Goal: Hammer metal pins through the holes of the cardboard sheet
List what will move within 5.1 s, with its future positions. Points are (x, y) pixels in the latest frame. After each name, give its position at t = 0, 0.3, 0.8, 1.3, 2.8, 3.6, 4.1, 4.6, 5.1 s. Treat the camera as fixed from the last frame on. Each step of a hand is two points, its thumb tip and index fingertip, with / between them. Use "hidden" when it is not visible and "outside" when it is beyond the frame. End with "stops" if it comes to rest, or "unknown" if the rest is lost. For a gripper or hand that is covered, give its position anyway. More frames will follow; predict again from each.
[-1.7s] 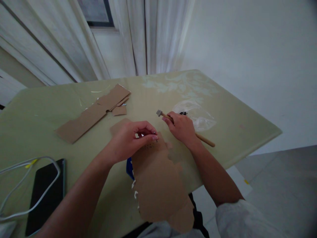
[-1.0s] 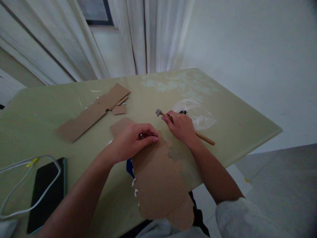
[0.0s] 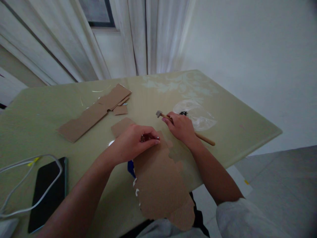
hammer with wooden handle: (182, 126) (182, 126) (182, 126) (190, 107) (186, 121) (182, 124) (183, 122) (183, 124) (182, 127)
left hand: (158, 141)/(158, 143) (159, 141)/(159, 143) (159, 140)/(159, 142) (159, 140)/(160, 142) (160, 140)/(160, 141) (160, 140)/(159, 142) (160, 141)/(159, 142) (160, 145)/(159, 140) (161, 152)/(162, 136)
right hand: (163, 118)/(167, 120) (164, 118)/(167, 120) (163, 118)/(167, 120) (184, 110)/(186, 119) (176, 125)/(183, 130) (174, 128)/(182, 130) (174, 126)/(182, 130) (175, 129)/(182, 131) (175, 130)/(182, 133)

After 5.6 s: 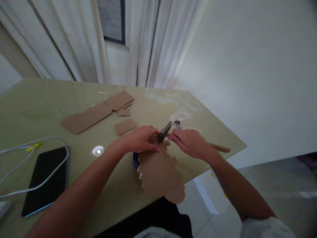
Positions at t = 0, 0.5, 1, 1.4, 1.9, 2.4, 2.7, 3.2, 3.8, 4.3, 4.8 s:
hammer with wooden handle: (176, 136) (175, 137) (175, 135) (170, 135) (164, 137) (171, 136) (174, 137) (179, 130) (172, 135) (172, 135) (180, 140)
perforated cardboard sheet: (158, 168) (158, 168) (158, 168) (158, 168) (158, 168) (158, 168) (158, 168) (159, 169) (158, 163) (158, 164) (157, 154)
left hand: (160, 150)/(158, 139) (159, 150)/(158, 138) (153, 156)/(152, 138) (153, 155)/(154, 141) (152, 155)/(156, 143) (152, 154)/(153, 141) (153, 149)/(151, 141) (154, 140)/(148, 142) (154, 132)/(142, 139) (154, 129)/(139, 137) (156, 124)/(141, 136)
right hand: (170, 136)/(175, 138) (169, 138)/(174, 140) (167, 135)/(172, 138) (161, 137)/(166, 138) (155, 139)/(160, 139) (165, 137)/(169, 139) (168, 137)/(172, 141) (161, 121)/(165, 125) (159, 128)/(162, 129) stops

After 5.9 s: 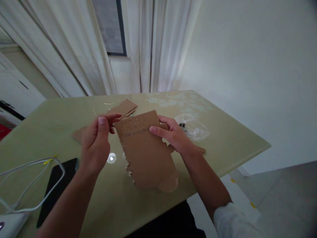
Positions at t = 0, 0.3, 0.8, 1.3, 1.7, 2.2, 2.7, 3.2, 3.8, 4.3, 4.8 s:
perforated cardboard sheet: (147, 151) (146, 159) (150, 169) (139, 157) (139, 160) (141, 159) (144, 154) (146, 153) (148, 140) (146, 156) (144, 164)
small metal pin: hidden hidden hidden hidden hidden hidden (124, 146) (118, 155) (123, 146) hidden hidden
right hand: (150, 129)/(146, 124) (147, 134)/(144, 131) (146, 141)/(142, 137) (133, 140)/(131, 133) (132, 140)/(131, 135) (133, 140)/(133, 134) (134, 139)/(136, 132) (135, 138)/(137, 133) (145, 121)/(145, 117) (139, 132)/(137, 126) (134, 142)/(132, 135)

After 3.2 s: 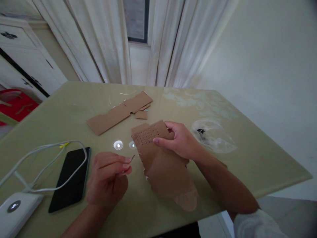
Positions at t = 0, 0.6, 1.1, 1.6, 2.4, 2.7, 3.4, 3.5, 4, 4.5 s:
perforated cardboard sheet: (163, 162) (171, 150) (163, 166) (160, 175) (160, 178) (159, 178) (164, 168) (163, 169) (161, 165) (166, 162)
small metal pin: (132, 158) (134, 143) hidden hidden hidden hidden hidden hidden hidden hidden
small metal pin: hidden hidden hidden hidden hidden hidden (140, 148) (140, 148) (134, 155) (134, 142)
left hand: (127, 159)/(126, 165) (133, 143)/(133, 144) (131, 145)/(134, 143) (135, 154)/(136, 155) (135, 157)/(134, 162) (135, 159)/(135, 162) (124, 147)/(126, 142) (129, 150)/(129, 145) (130, 155)/(129, 159) (133, 143)/(133, 142)
right hand: (152, 142)/(153, 134) (168, 124)/(166, 118) (160, 138)/(156, 128) (154, 149)/(149, 137) (152, 153)/(150, 140) (152, 158)/(150, 142) (153, 147)/(156, 135) (152, 147)/(155, 136) (150, 146)/(158, 141) (160, 136)/(160, 126)

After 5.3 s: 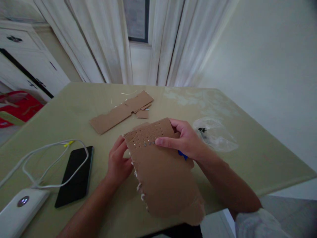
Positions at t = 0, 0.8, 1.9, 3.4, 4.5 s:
perforated cardboard sheet: (161, 169) (156, 175) (162, 161) (159, 174) (159, 173)
left hand: (136, 150)/(137, 150) (137, 154)/(137, 155) (127, 156)/(127, 162) (138, 153)/(135, 156) (130, 146)/(133, 138)
right hand: (156, 145)/(156, 131) (150, 153)/(149, 139) (150, 145)/(156, 140) (152, 149)/(152, 135) (150, 152)/(150, 139)

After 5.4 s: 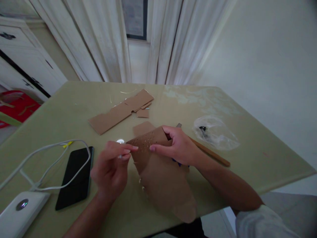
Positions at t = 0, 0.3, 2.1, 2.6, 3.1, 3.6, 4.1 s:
perforated cardboard sheet: (160, 171) (165, 161) (154, 183) (161, 169) (160, 170) (160, 162) (165, 157)
small metal pin: (120, 156) (121, 143) hidden hidden hidden hidden hidden
small metal pin: hidden hidden hidden (148, 144) (145, 153) (130, 134) hidden
left hand: (129, 150)/(129, 152) (130, 138)/(128, 136) (138, 158)/(130, 168) (122, 139)/(125, 133) (143, 150)/(145, 150) (131, 137)/(128, 138) (125, 142)/(122, 139)
right hand: (150, 147)/(154, 141) (158, 138)/(160, 129) (149, 160)/(150, 147) (153, 147)/(155, 136) (150, 151)/(154, 144) (154, 139)/(158, 134) (163, 131)/(163, 124)

